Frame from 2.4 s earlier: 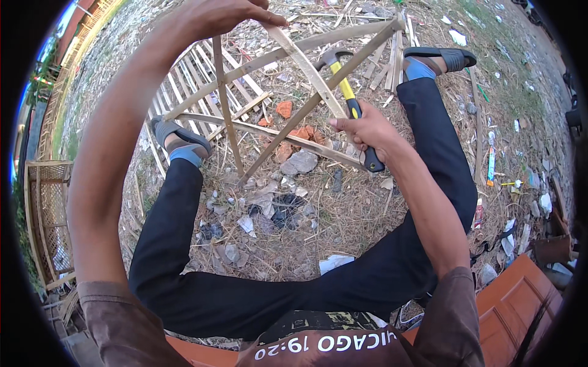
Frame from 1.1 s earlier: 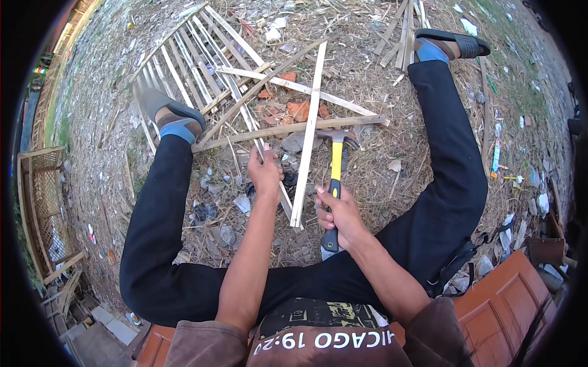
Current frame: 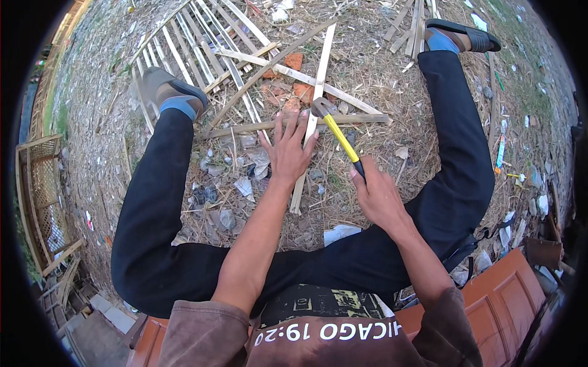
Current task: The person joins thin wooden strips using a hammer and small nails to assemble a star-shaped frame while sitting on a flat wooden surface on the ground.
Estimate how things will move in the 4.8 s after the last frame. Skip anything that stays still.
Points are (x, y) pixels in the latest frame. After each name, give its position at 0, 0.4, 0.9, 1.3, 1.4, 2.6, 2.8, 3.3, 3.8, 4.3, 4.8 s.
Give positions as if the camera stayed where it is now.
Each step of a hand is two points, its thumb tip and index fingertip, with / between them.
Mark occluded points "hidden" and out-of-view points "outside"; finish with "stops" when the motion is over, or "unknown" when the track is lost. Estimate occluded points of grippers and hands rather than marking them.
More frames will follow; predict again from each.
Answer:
claw hammer with yellow and black handle: (344, 142) (340, 139) (340, 142) (333, 137) (331, 131) (349, 134) (334, 142) (353, 123) (356, 146) (338, 143) (340, 137)
right hand: (353, 173)/(362, 171) (346, 169)/(356, 169) (348, 167)/(358, 167) (345, 167)/(356, 167) (343, 165)/(355, 164) (352, 164)/(364, 165) (347, 168)/(358, 169) (356, 156)/(366, 158) (351, 165)/(362, 167) (348, 168)/(358, 167) (346, 166)/(357, 167)

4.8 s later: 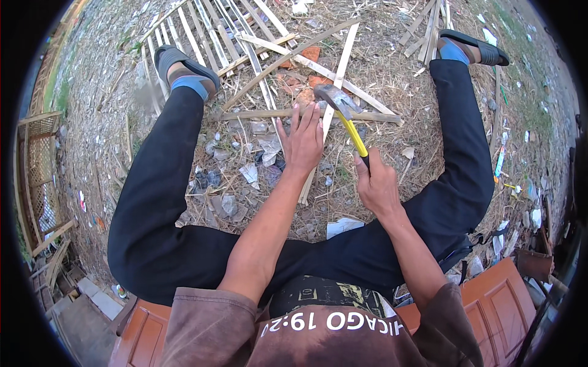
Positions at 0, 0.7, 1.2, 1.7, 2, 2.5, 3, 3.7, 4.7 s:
claw hammer with yellow and black handle: (352, 130) (363, 130) (362, 149) (373, 135) (411, 131) (451, 138) (443, 132) (437, 127) (430, 130)
star-shaped frame of wooden strips: (302, 89) (300, 89) (302, 83) (298, 85) (300, 74) outside outside outside (329, 72)
left hand: (319, 126)/(316, 108) (316, 126)/(313, 108) (317, 129)/(315, 110) (330, 132)/(315, 118) (336, 123)/(325, 112) (333, 53)/(297, 20) outside (321, 31)/outside (298, 117)/(326, 99)
right hand: (356, 159)/(366, 161) (364, 160)/(372, 163) (361, 166)/(369, 167) (369, 161)/(371, 165) (396, 157)/(391, 157) (427, 157)/(422, 159) (418, 153)/(415, 154) (409, 152)/(411, 154) (409, 165)/(404, 170)

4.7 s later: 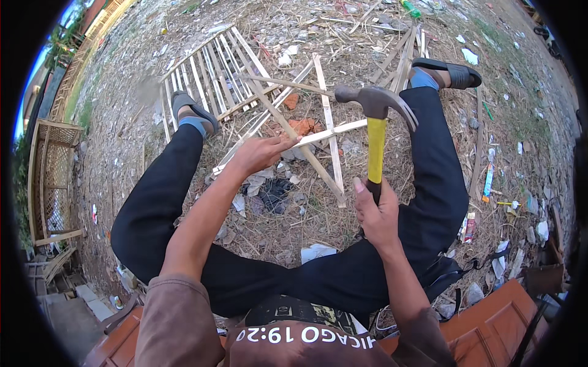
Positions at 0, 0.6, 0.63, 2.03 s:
claw hammer with yellow and black handle: (376, 151) (361, 157) (358, 157) (328, 149)
left hand: (278, 155)/(299, 138) (287, 154)/(289, 134) (288, 154)/(292, 135) (301, 152)/(299, 140)
right hand: (356, 184)/(356, 192) (357, 192)/(364, 196) (355, 192)/(362, 196) (336, 175)/(344, 179)

